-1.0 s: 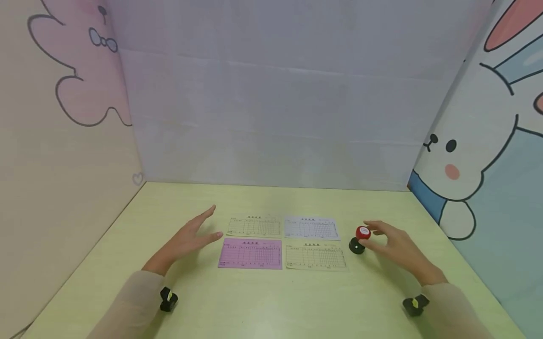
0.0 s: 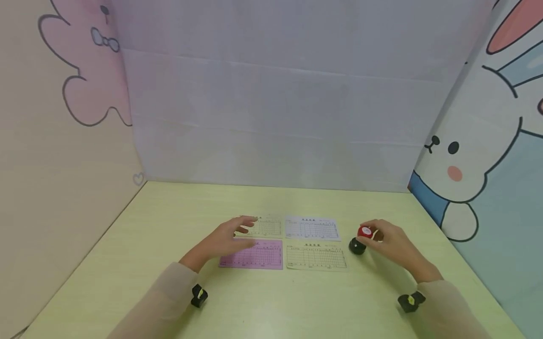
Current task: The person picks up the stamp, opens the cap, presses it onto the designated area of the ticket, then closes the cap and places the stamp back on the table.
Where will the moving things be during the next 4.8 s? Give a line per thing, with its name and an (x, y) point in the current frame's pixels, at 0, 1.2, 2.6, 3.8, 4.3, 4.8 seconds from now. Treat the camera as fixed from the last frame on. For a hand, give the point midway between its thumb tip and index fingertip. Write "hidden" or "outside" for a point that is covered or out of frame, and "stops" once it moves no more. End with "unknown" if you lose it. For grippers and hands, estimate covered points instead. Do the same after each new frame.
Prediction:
red-handled stamp with black base: (361, 237) (333, 238) (326, 244) (356, 228) (364, 226) (366, 226)
round black stamp cap: (356, 250) (317, 242) (303, 241) (321, 257) (341, 259) (359, 270)
left hand: (256, 231) (304, 242) (306, 241) (322, 258) (344, 262) (361, 273)
right hand: (358, 234) (339, 235) (332, 241) (363, 224) (371, 222) (375, 223)

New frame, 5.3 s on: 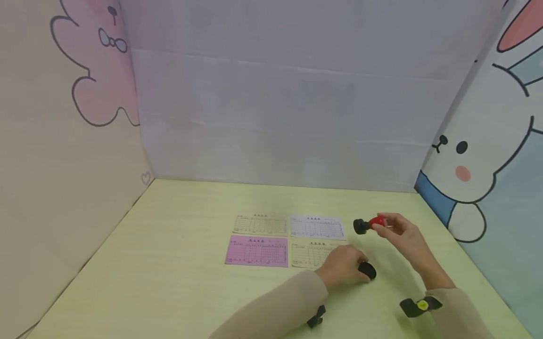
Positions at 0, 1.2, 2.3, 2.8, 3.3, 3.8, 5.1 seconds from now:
red-handled stamp with black base: (369, 224) (363, 222) (332, 219) (322, 220) (313, 221) (296, 218) (277, 220)
left hand: (368, 271) (360, 266) (290, 226) (245, 215) (237, 218) (237, 219) unknown
right hand: (376, 220) (366, 216) (334, 214) (322, 216) (313, 216) (294, 213) (271, 213)

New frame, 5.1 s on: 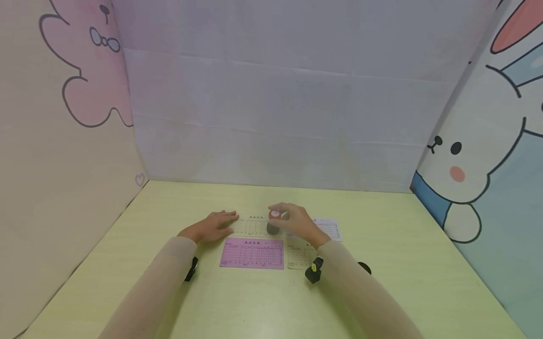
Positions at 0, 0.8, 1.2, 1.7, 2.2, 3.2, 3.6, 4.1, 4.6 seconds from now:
red-handled stamp with black base: (274, 221) (273, 222) (273, 221) (272, 222) (272, 222) (273, 223) (274, 222) (276, 220) (288, 215)
right hand: (268, 215) (267, 212) (267, 212) (267, 213) (267, 214) (267, 213) (268, 214) (272, 211) (283, 208)

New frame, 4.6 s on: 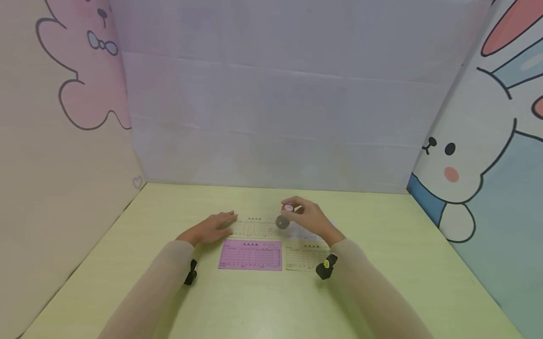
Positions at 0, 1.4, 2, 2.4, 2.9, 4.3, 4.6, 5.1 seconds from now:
red-handled stamp with black base: (285, 216) (314, 215) (324, 219) (329, 223) stops
left hand: (234, 222) (282, 224) unknown
right hand: (280, 209) (310, 209) (319, 213) (324, 216) stops

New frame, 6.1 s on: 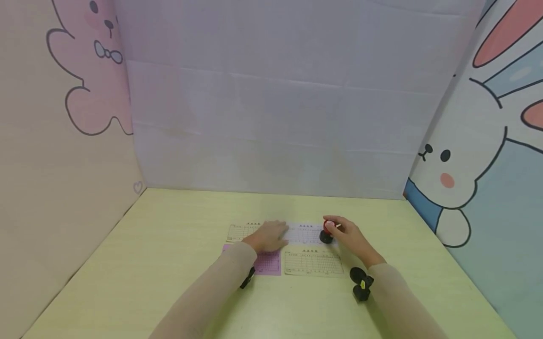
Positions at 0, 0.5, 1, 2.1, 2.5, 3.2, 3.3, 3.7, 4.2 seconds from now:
red-handled stamp with black base: (327, 231) (328, 231) (330, 226) (321, 227) (309, 232) (294, 238) (294, 238) (288, 243) (278, 251)
left hand: (287, 233) (288, 234) (288, 234) (284, 228) (261, 233) (227, 250) (226, 252) stops
right hand: (323, 222) (324, 221) (326, 218) (317, 219) (305, 226) (291, 232) (289, 233) (283, 239) (273, 246)

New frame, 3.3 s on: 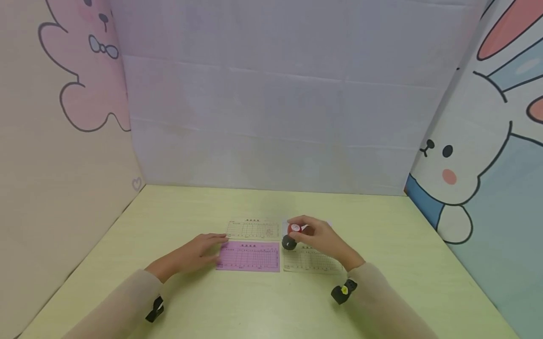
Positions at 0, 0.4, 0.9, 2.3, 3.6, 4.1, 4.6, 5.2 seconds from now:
red-handled stamp with black base: (292, 235) (286, 241) (276, 249) (266, 254) stops
right hand: (287, 230) (281, 236) (271, 243) (261, 246) (260, 247) stops

